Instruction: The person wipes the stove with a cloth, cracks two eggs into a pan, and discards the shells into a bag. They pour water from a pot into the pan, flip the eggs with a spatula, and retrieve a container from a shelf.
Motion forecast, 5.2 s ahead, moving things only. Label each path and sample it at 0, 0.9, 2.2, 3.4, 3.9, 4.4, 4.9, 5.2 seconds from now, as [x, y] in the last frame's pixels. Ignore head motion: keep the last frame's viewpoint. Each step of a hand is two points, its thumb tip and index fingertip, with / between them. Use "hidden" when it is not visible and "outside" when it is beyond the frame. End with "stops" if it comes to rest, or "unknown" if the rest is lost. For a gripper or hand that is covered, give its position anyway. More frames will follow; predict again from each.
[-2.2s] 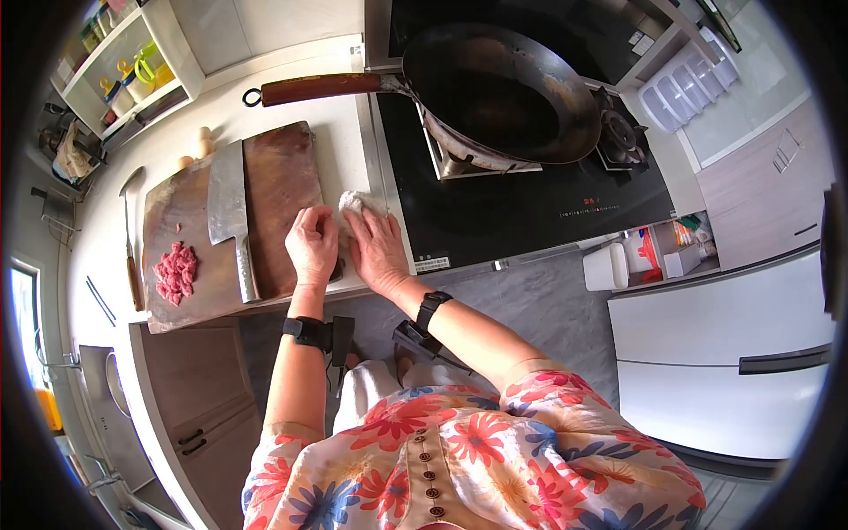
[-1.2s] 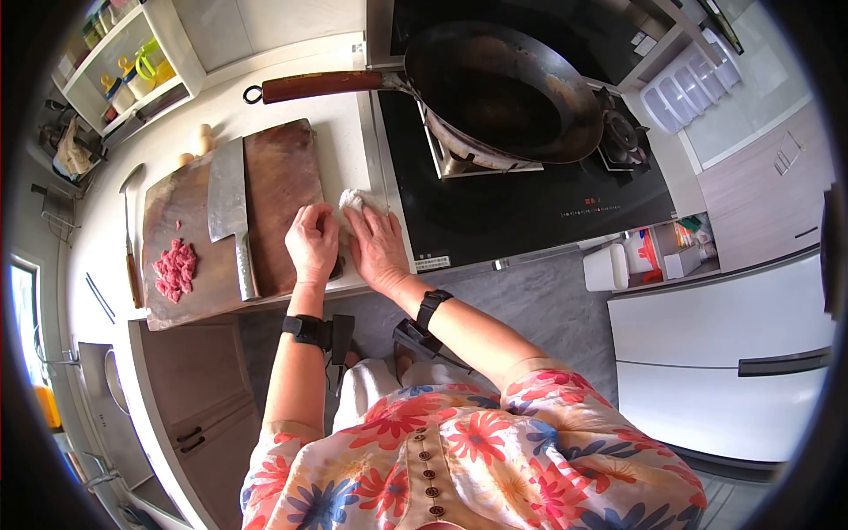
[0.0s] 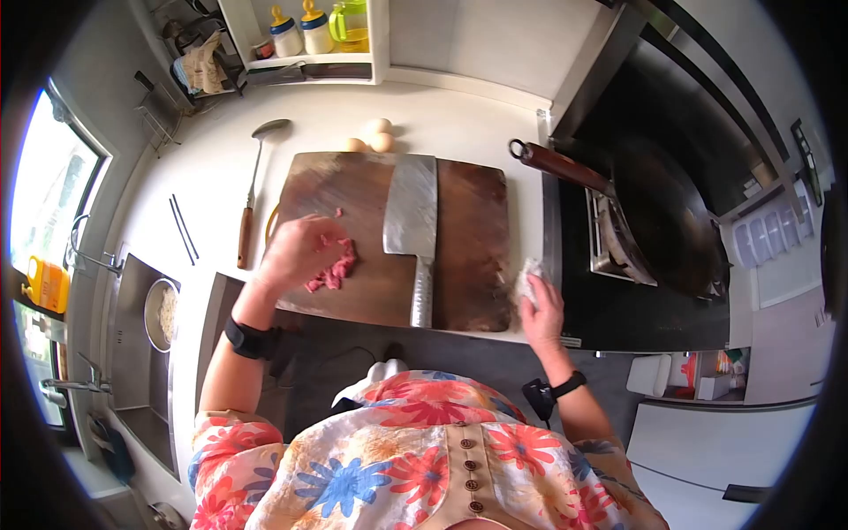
white cloth: [530, 280] [528, 221] [549, 280] [529, 214] stops
metal spatula with wooden handle: [252, 185] [247, 183] [452, 324] [262, 194] [259, 175] stops
pale egg: [380, 126] [380, 126] [380, 126] [380, 126] [380, 126] [383, 126] [364, 108] [361, 135]
left hand: [338, 253]/[340, 242] [242, 224]/[240, 222] [399, 375]/[407, 353] [252, 220]/[250, 214] [293, 152]/[296, 135] [388, 126]/[392, 114] [373, 109]/[370, 102] [369, 122]/[373, 116]
right hand: [529, 299]/[532, 275] [516, 248]/[518, 231] [566, 257]/[555, 243] [513, 233]/[531, 211] [501, 247]/[513, 231] [499, 247]/[514, 236] stops

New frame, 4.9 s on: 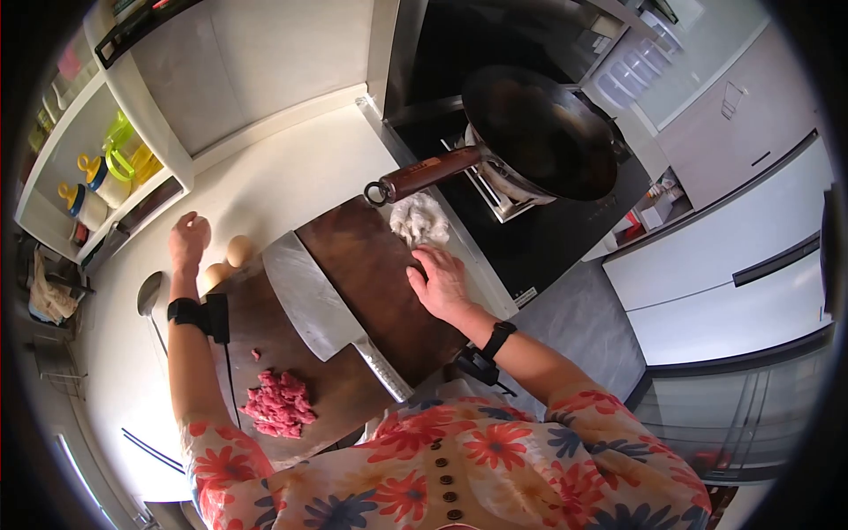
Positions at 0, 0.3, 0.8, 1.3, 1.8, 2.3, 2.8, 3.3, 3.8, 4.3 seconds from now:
white cloth: [419, 220] [419, 220] [412, 216] [451, 290] [421, 244] stops
pale egg: [195, 224] [214, 277] [417, 391] [441, 348] [442, 348] [460, 343] [453, 321] [439, 330] stops
steel cleaver: [325, 313] [325, 313] [325, 313] [325, 313] [325, 313] [325, 313] [328, 322] [320, 334] stops
left hand: [203, 222]/[196, 214] [211, 266]/[209, 250] [411, 387]/[403, 370] [423, 346]/[433, 329] [429, 343]/[433, 328] [467, 344]/[457, 329] [432, 370]/[428, 355] [418, 381]/[413, 368] [422, 376]/[415, 362] [422, 376]/[415, 361]
right hand: [409, 271]/[416, 254] [409, 271]/[415, 254] [425, 248]/[420, 228] [471, 302]/[464, 284] [453, 301]/[453, 267] [461, 361]/[461, 328] [450, 337]/[453, 305] [438, 345]/[437, 316] [444, 332]/[437, 310] [444, 330]/[437, 310]

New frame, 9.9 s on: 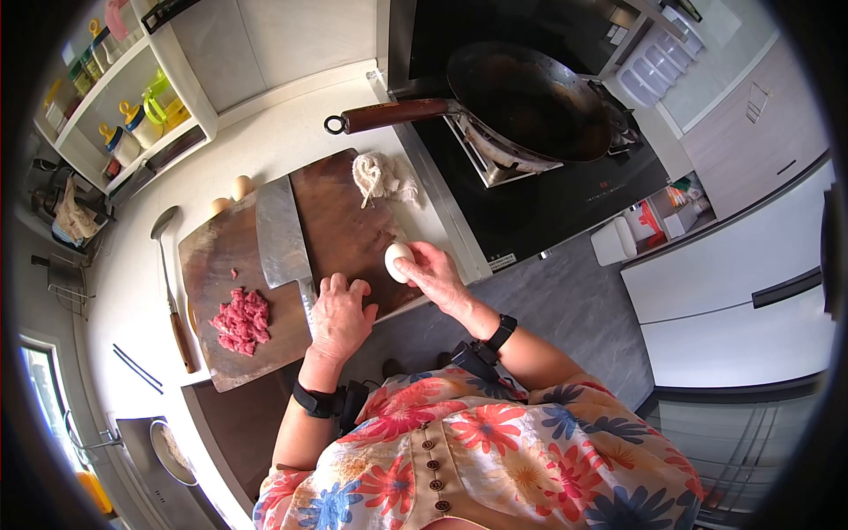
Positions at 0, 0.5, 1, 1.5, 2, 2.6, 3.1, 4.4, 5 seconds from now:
pale egg: hidden [399, 262] [406, 225] [385, 231] [384, 232] [385, 229] [381, 230] hidden [377, 230]

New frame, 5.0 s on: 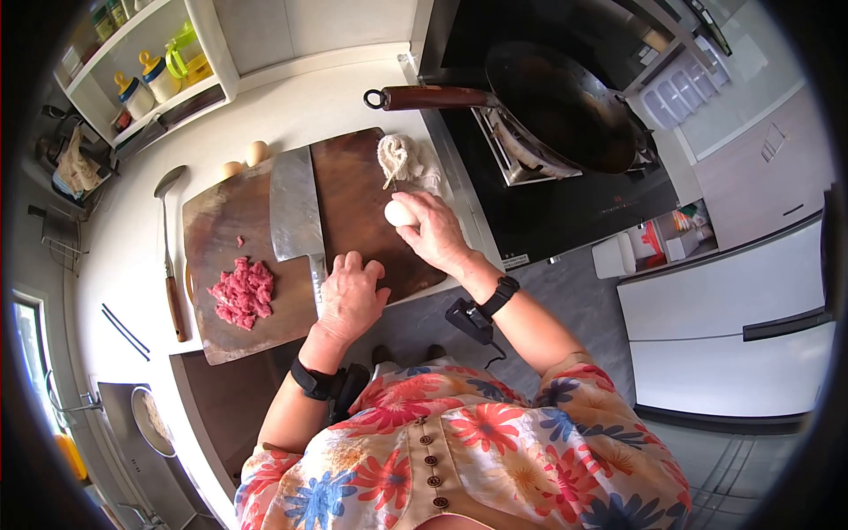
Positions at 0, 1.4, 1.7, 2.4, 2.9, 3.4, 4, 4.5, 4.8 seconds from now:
pale egg: [400, 213] [398, 214] [396, 214] [393, 204] [391, 213] [422, 227] [611, 146] [612, 108] [601, 98]
right hand: [403, 226]/[398, 196] [400, 228]/[395, 197] [400, 225]/[393, 196] [395, 219]/[389, 189] [394, 226]/[387, 198] [431, 222]/[410, 212] [634, 148]/[610, 137] [621, 109]/[601, 100] [609, 96]/[593, 90]

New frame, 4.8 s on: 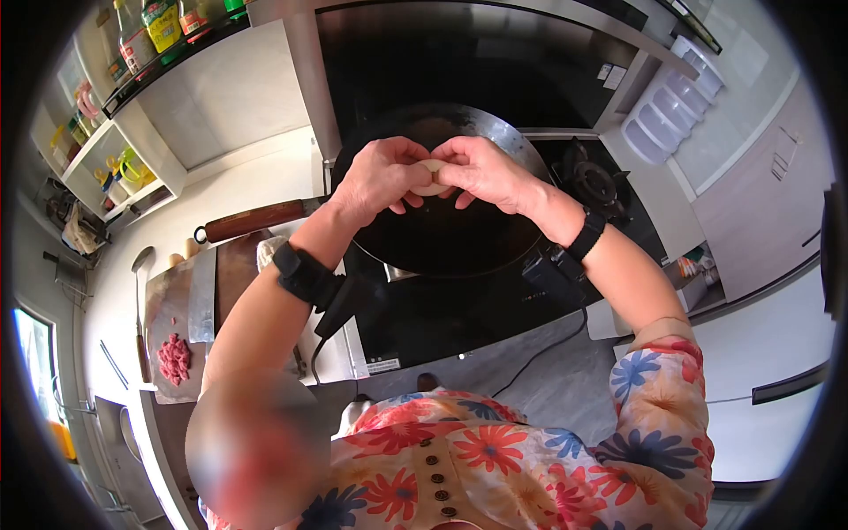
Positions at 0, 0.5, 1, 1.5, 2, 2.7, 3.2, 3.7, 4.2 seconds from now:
pale egg: [431, 176] [447, 164] [445, 165] [456, 142] [459, 139] [422, 171] [205, 251] [190, 310] [218, 296]
left hand: [430, 173]/[427, 165] [445, 156]/[440, 157] [441, 164]/[438, 161] [432, 149]/[438, 139] [436, 143]/[441, 128] [412, 180]/[416, 162] [220, 269]/[238, 236] [208, 331]/[213, 310] [170, 281]/[171, 263]
right hand: [433, 172]/[429, 165] [444, 158]/[441, 159] [453, 166]/[444, 160] [466, 159]/[455, 137] [473, 149]/[461, 124] [441, 167]/[442, 151] [233, 241]/[254, 227] [207, 309]/[217, 295] [236, 306]/[241, 286]

